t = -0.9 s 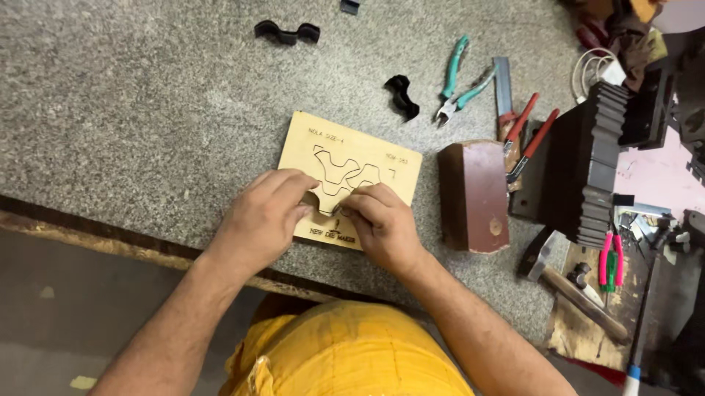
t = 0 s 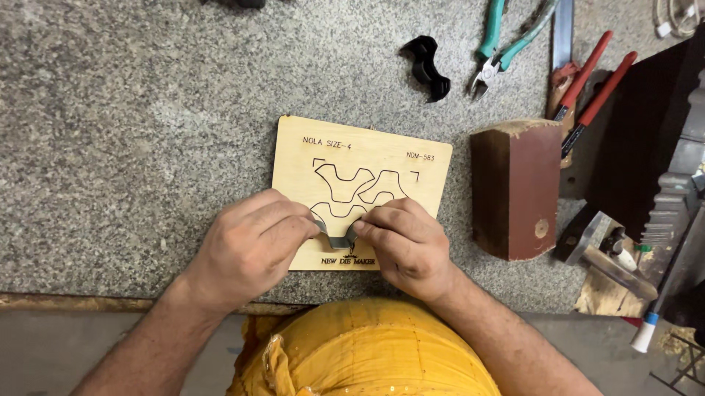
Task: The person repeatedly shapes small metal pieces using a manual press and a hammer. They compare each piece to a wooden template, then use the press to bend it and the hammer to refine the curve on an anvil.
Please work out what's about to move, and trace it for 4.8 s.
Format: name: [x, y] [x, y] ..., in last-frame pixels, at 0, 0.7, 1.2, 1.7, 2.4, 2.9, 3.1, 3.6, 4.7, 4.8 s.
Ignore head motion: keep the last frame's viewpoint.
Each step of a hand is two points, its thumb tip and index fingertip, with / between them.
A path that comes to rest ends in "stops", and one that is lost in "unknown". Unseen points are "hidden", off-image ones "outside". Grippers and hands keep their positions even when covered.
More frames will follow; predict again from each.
bent steel strip: [337, 241] [340, 236] [340, 237] [345, 243] [525, 290] [644, 280] [638, 193] [643, 151] [659, 153] [663, 145]
large wooden-handled cross-peen hammer: [611, 267] [611, 267] [611, 267] [611, 267] [611, 267] [611, 267] [610, 264] [560, 280] outside [674, 249]
left hand: [302, 229]/[312, 226] [308, 222]/[313, 220] [307, 223]/[314, 220] [313, 233]/[309, 219] [494, 315]/[494, 268] [603, 289]/[621, 285] [617, 206]/[625, 208] [635, 149]/[636, 150] [660, 148]/[652, 145] [654, 152]/[646, 148]
right hand: [373, 231]/[357, 224] [376, 233]/[360, 218] [378, 233]/[362, 219] [383, 235]/[370, 229] [556, 341]/[588, 356] [647, 346]/[697, 344] [629, 283]/[661, 267] [581, 319]/[586, 299] [704, 307]/outside [668, 297]/outside

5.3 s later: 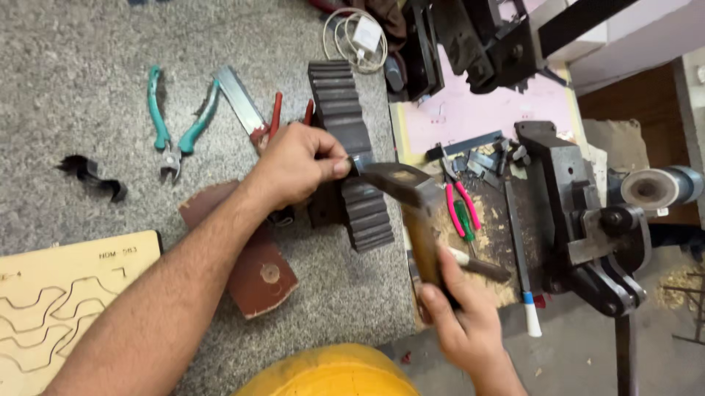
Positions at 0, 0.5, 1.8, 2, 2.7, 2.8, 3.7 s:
bent steel strip: [356, 164] [352, 171] [24, 377] [36, 373] [24, 364] [25, 362] [34, 349]
large wooden-handled cross-peen hammer: [423, 244] [427, 246] [366, 300] stops
left hand: [344, 170]/[339, 169] [342, 170]/[336, 172] [54, 387]/outside outside outside outside outside
right hand: [429, 291]/[443, 249] [429, 283]/[445, 242] [317, 342]/[322, 321] [174, 383]/[166, 352] [76, 337]/[33, 343] [76, 333]/[34, 338] [85, 340]/[48, 325]

